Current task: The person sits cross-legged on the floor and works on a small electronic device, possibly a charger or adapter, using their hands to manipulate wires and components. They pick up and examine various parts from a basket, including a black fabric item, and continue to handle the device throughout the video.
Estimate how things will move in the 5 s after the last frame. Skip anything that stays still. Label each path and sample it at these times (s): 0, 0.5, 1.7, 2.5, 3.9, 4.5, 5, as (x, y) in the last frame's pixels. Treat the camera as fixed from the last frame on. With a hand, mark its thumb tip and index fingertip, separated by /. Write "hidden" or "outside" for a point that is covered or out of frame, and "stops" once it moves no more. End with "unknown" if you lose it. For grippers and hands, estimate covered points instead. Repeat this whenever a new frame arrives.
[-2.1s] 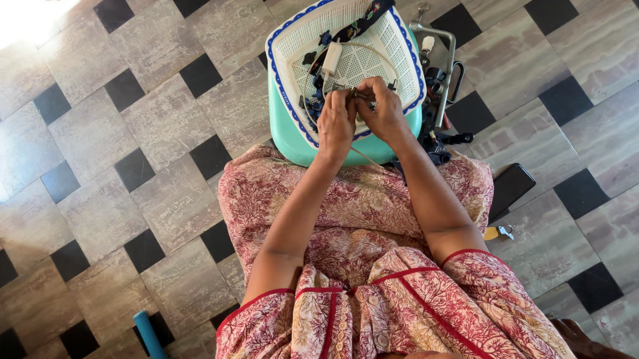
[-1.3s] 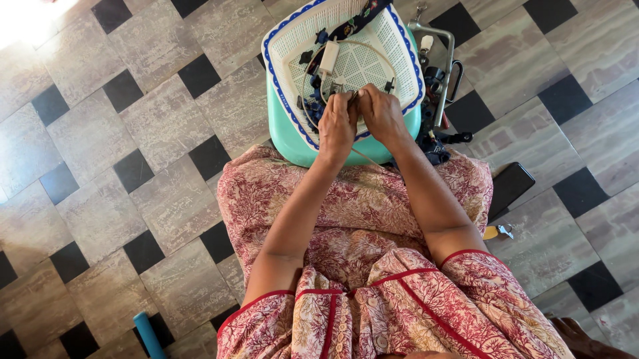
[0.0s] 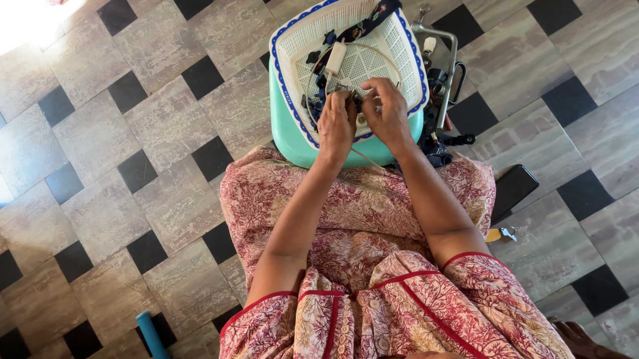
small metal cutter tool: (355, 99) (354, 99) (356, 99) (356, 105) (344, 113) stops
left hand: (350, 103)/(345, 94) (352, 100)/(344, 93) (353, 103)/(347, 91) (349, 97)/(352, 88) (338, 104)/(342, 95) stops
right hand: (371, 99)/(366, 88) (362, 95)/(360, 92) (362, 99)/(363, 90) (364, 95)/(359, 87) (369, 98)/(359, 90) (368, 106)/(354, 92) (366, 105)/(353, 95)

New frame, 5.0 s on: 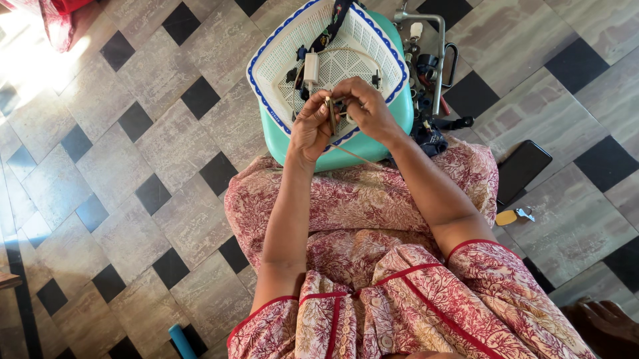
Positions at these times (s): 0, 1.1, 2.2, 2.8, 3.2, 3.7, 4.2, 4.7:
right hand: (352, 103)/(336, 96) (345, 101)/(343, 95) (342, 106)/(341, 93) (350, 106)/(342, 99) (365, 81)/(353, 92) (359, 84)/(342, 85) (345, 100)/(342, 86) (341, 103)/(340, 95)

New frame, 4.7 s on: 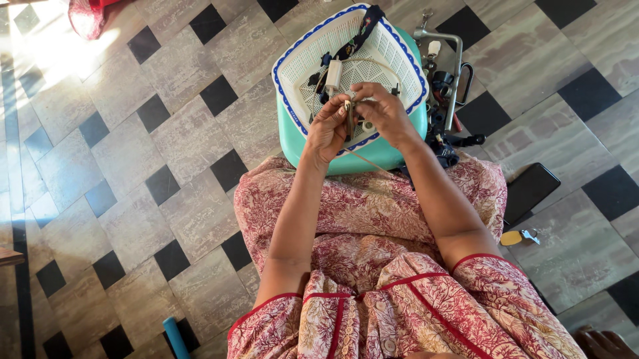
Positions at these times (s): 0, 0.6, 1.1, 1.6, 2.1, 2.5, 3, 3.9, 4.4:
small metal cutter tool: (349, 118) (350, 118) (351, 116) (355, 112) (350, 119) (348, 104) (359, 96) stops
white charger with cable: (333, 75) (333, 75) (333, 75) (333, 75) (333, 75) (346, 86) (355, 87) (367, 86) (369, 84)
white basket with blue trim: (350, 81) (350, 81) (350, 81) (350, 81) (362, 89) (372, 99) stops
left hand: (342, 107)/(345, 99) (343, 108)/(346, 99) (344, 106)/(348, 98) (348, 106)/(356, 95) (351, 108)/(356, 104) (346, 97)/(350, 92) (353, 86)/(357, 82) (357, 84)/(362, 83) (359, 83)/(365, 83)
right hand: (358, 107)/(358, 100) (359, 105)/(354, 97) (360, 105)/(356, 100) (363, 104)/(363, 97) (360, 132)/(374, 118) (368, 122)/(370, 112) (384, 83)/(376, 86) (376, 86)/(372, 86) (387, 71)/(374, 79)

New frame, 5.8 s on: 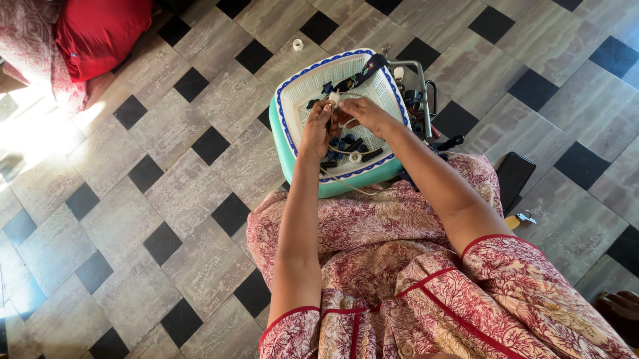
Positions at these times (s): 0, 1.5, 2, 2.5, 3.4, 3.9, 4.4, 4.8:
small metal cutter tool: (330, 116) (332, 118) (331, 117) (331, 117) (330, 110) (332, 111) (337, 102) (415, 65)
white charger with cable: (333, 99) (335, 99) (332, 100) (332, 100) (332, 99) (327, 100) (329, 99) (318, 106)
left hand: (329, 104)/(333, 103) (327, 105)/(334, 103) (327, 106)/(334, 99) (326, 105)/(333, 100) (332, 113)/(329, 100) (325, 113)/(325, 103) (328, 111)/(327, 103) (319, 122)/(319, 116)
right hand: (339, 104)/(338, 114) (345, 99)/(343, 107) (342, 104)/(339, 105) (339, 110)/(337, 105) (340, 113)/(339, 105) (338, 112)/(338, 97) (338, 104)/(343, 106) (424, 58)/(416, 62)

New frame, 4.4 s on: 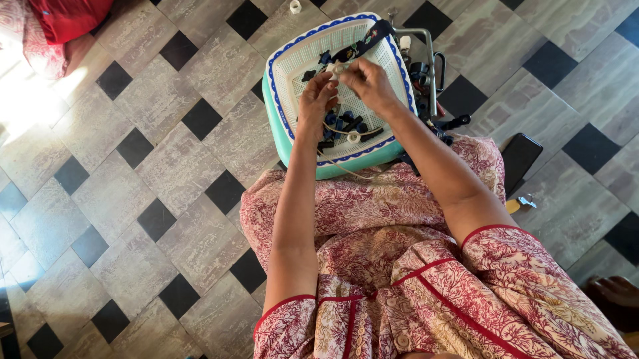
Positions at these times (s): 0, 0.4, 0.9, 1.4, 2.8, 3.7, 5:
small metal cutter tool: (341, 73) (430, 31) hidden hidden hidden hidden hidden
white charger with cable: (332, 70) (320, 77) (325, 77) (314, 79) (348, 68) (348, 68) hidden
white basket with blue trim: (340, 89) (340, 89) (340, 89) (340, 89) (331, 91) (319, 104) (319, 104)
dark navy cloth: (407, 162) (407, 162) (407, 162) (407, 162) (407, 162) (485, 74) (346, 86)
left hand: (331, 83)/(331, 73) (321, 94)/(321, 88) (302, 122)/(318, 107) (305, 90)/(302, 77) (284, 111)/(294, 98) (277, 108)/(274, 81) (305, 108)/(280, 85)
right hand: (342, 75)/(347, 78) (441, 23)/(432, 28) (426, 53)/(423, 50) (345, 84)/(340, 79) (435, 64)/(434, 60) (541, 52)/(539, 62) (360, 84)/(369, 64)

